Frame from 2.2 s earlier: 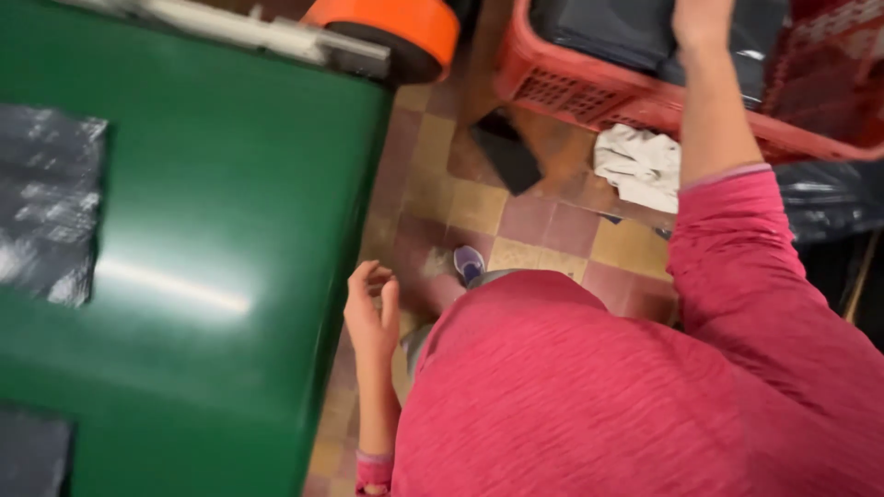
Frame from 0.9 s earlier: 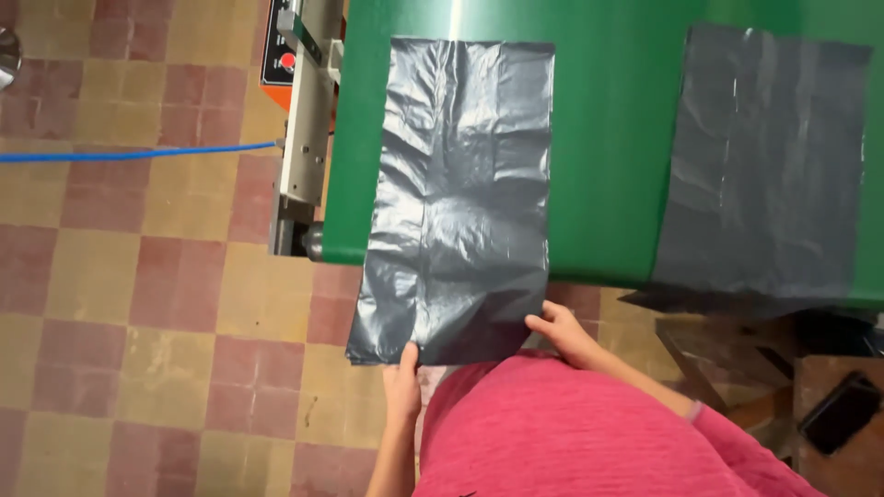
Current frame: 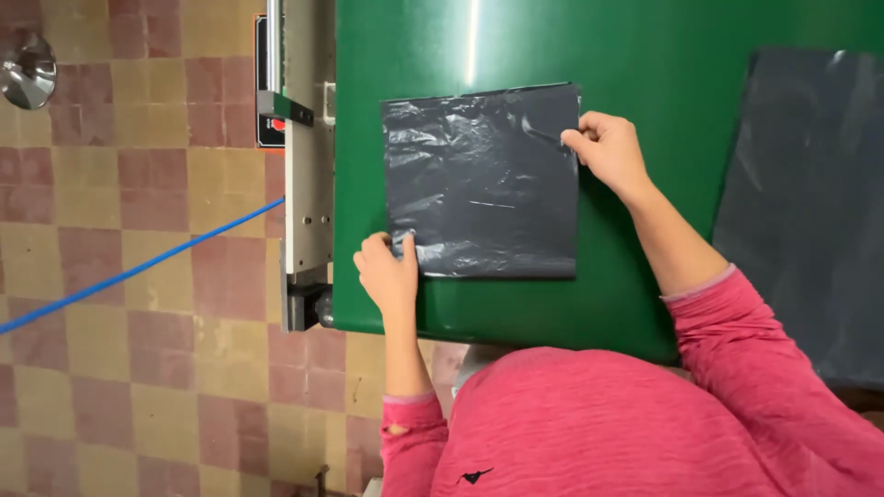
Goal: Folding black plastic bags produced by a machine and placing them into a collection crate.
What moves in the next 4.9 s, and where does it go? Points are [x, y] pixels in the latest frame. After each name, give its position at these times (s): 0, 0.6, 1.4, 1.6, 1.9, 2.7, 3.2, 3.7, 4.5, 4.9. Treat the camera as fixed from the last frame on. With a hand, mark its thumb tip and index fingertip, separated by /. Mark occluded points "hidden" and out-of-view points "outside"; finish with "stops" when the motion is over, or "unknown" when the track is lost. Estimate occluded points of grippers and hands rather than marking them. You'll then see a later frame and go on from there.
black plastic bag: [482, 184] [481, 199] [505, 260] [529, 275] [517, 256] [576, 222] stops
black plastic bag: [808, 207] [808, 207] [808, 207] [808, 207] [808, 207] [793, 208] [857, 261] [836, 174] [840, 230] [879, 238]
left hand: [410, 236]/[387, 235] [476, 198]/[476, 187] [442, 286]/[440, 267] [475, 305]/[472, 298] [470, 230]/[473, 247] [652, 348]/[644, 321] [755, 343]/[749, 342] [782, 153]/[782, 117] [715, 163]/[775, 165] [779, 290]/[797, 261]
right hand: [565, 138]/[574, 148] [538, 132]/[545, 111] [563, 290]/[556, 275] [512, 326]/[497, 303] [538, 274]/[533, 261] [859, 356]/outside outside outside outside outside

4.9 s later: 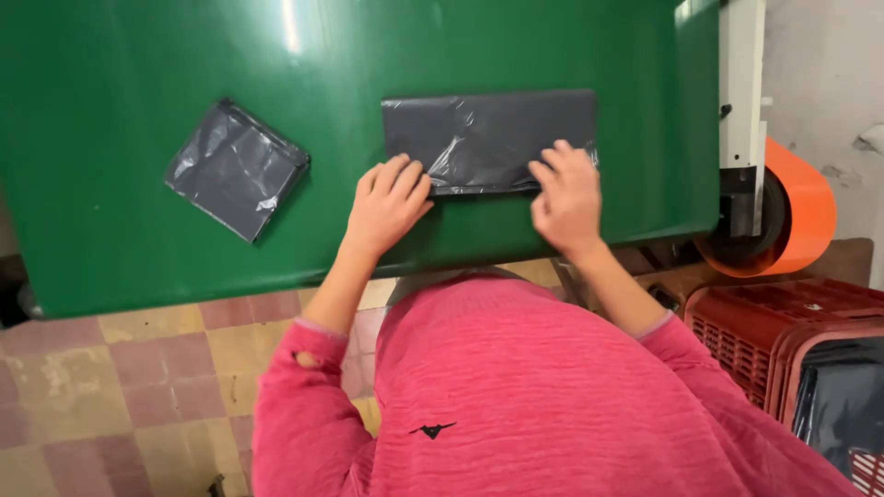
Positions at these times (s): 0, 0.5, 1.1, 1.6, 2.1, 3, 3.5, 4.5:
black plastic bag: [238, 168] [238, 168] [238, 168] [244, 180] [249, 192] outside hidden hidden
black plastic bag: [490, 141] [513, 154] [495, 212] [141, 196] [174, 202] outside hidden hidden
black plastic bag: hidden hidden hidden hidden hidden hidden outside [116, 195]
left hand: [424, 197]/[421, 167] [480, 115]/[466, 150] [481, 174]/[470, 161] [219, 140]/[188, 124] [254, 167]/[228, 153] [488, 359]/[494, 335] [405, 315]/[404, 305] [113, 320]/[126, 313]
right hand: [536, 193]/[528, 171] [527, 197]/[523, 187] [522, 209]/[534, 186] [278, 185]/[285, 162] [288, 184]/[304, 145] outside unknown

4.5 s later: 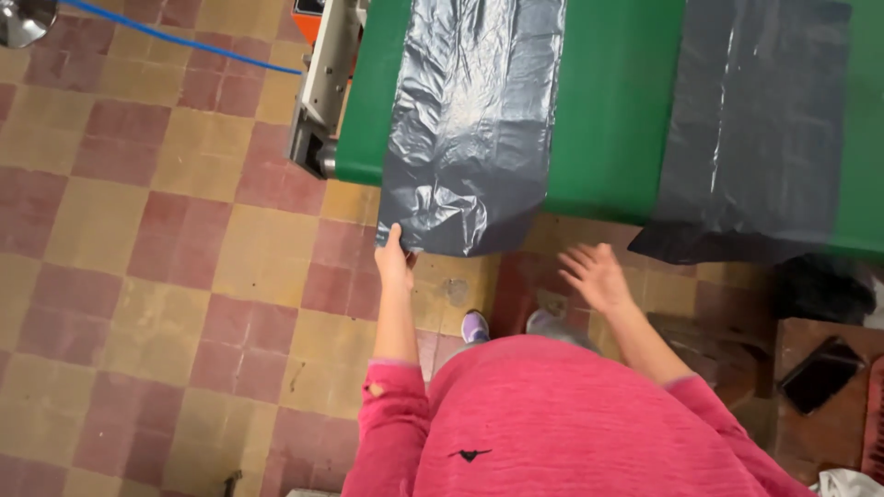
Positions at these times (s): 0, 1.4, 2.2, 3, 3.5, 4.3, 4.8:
black plastic bag: [470, 110] [478, 97] [515, 67] [506, 106] [525, 70] stops
black plastic bag: [753, 127] [753, 127] [753, 127] [753, 127] [753, 127] [807, 42] [749, 84]
left hand: [395, 223]/[398, 223] [424, 73]/[411, 38] [428, 67]/[433, 66] [474, 101]/[458, 115] [579, 193]/[564, 191] [727, 66]/[726, 67] [699, 37]/outside
right hand: [615, 239]/[585, 237] [525, 44]/[530, 14] [578, 121]/[573, 112] [531, 140]/[524, 137] [709, 254]/[702, 249] outside [861, 17]/outside

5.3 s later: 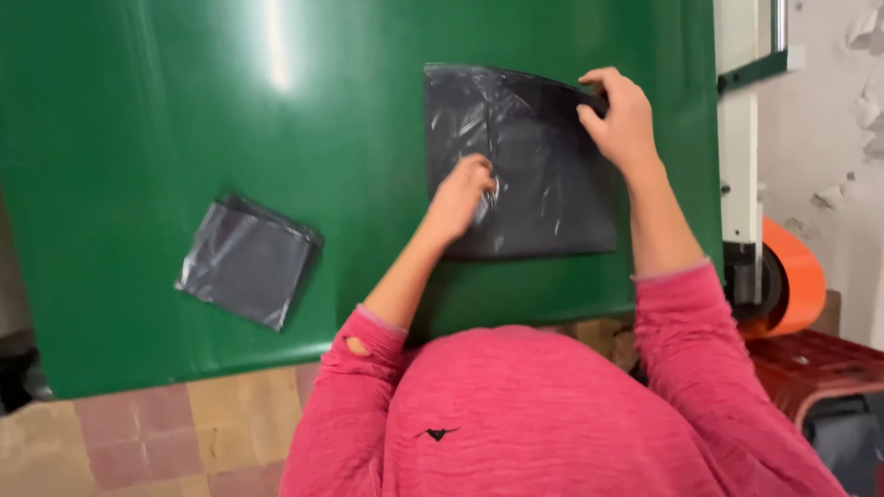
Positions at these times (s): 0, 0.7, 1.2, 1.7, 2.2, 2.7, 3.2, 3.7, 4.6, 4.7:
black plastic bag: [250, 261] [250, 261] [250, 261] [250, 261] [250, 261] [307, 282] [255, 320] [366, 282] [428, 229] [441, 199]
black plastic bag: [522, 163] [582, 225] [553, 243] [568, 275] [233, 259] [284, 293] [209, 354] [338, 301] [420, 237] [435, 205]
left hand: [482, 170]/[480, 156] [489, 250]/[496, 234] [522, 178]/[515, 218] [557, 224]/[547, 205] [240, 213]/[222, 197] [303, 219]/[275, 199] [284, 279]/[269, 255] [257, 252]/[255, 249] [204, 225]/[227, 223] [200, 231]/[227, 227]
right hand: [580, 121]/[590, 103] [581, 261]/[579, 236] [547, 266]/[545, 249] [569, 270]/[571, 248] [319, 240]/[329, 212] [338, 251]/[350, 220] [316, 262]/[322, 228] [401, 256]/[402, 235] [459, 212]/[465, 187] [472, 189]/[478, 168]

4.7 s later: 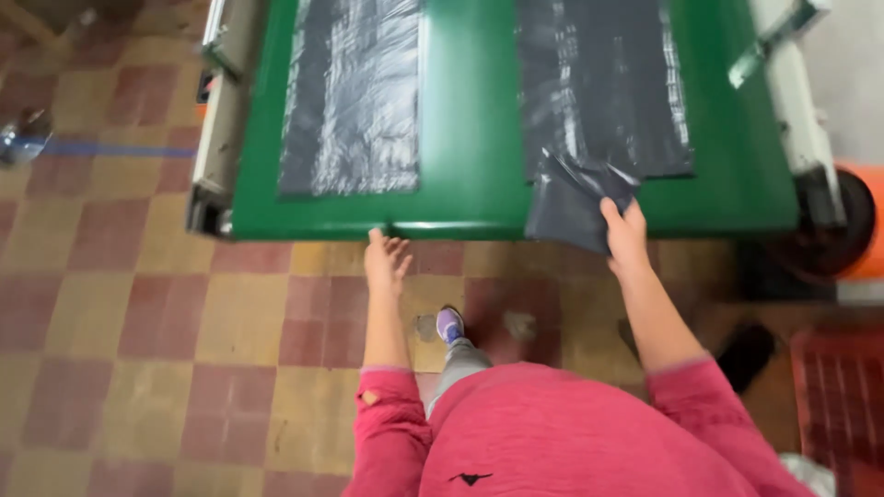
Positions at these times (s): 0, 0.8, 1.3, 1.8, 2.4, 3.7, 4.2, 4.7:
black plastic bag: [580, 203] outside hidden hidden hidden hidden hidden hidden
black plastic bag: [580, 200] outside hidden hidden hidden hidden hidden hidden
black plastic bag: [354, 94] [354, 94] [356, 177] [328, 207] [290, 205] [303, 161] [326, 176] [325, 205]
right hand: [604, 202]/[608, 187] outside [773, 287]/[796, 272] [403, 312]/[385, 274] [396, 220]/[393, 215] [379, 191]/[373, 185] [340, 240]/[322, 222] [370, 217]/[360, 217]

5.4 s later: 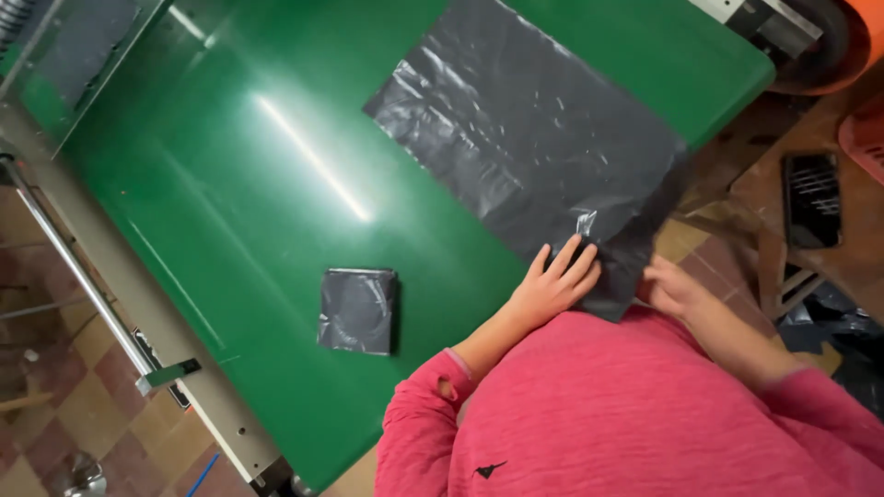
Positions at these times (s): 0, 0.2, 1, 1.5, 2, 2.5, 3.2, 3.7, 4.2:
black plastic bag: [358, 311] [358, 311] [358, 311] [358, 311] [358, 311] [358, 311] [358, 311] [365, 283] [393, 340]
black plastic bag: [532, 152] [526, 143] [500, 104] [514, 107] [540, 81] [561, 112] [449, 184] [419, 236] [449, 302]
left hand: [576, 282]/[593, 260] [574, 263]/[588, 244] [413, 114]/[401, 126] [406, 161]/[444, 129] [519, 180]/[508, 162] [514, 113]/[525, 128] [391, 218]/[376, 209] [367, 246]/[343, 234] [392, 322]/[378, 306]
right hand: [637, 268]/[622, 245] [666, 229]/[671, 195] [460, 14]/outside [557, 62]/[547, 52] [575, 138]/[554, 124] [600, 129]/[588, 124] [459, 202]/[464, 177] [407, 258]/[409, 225] [438, 295]/[434, 271]

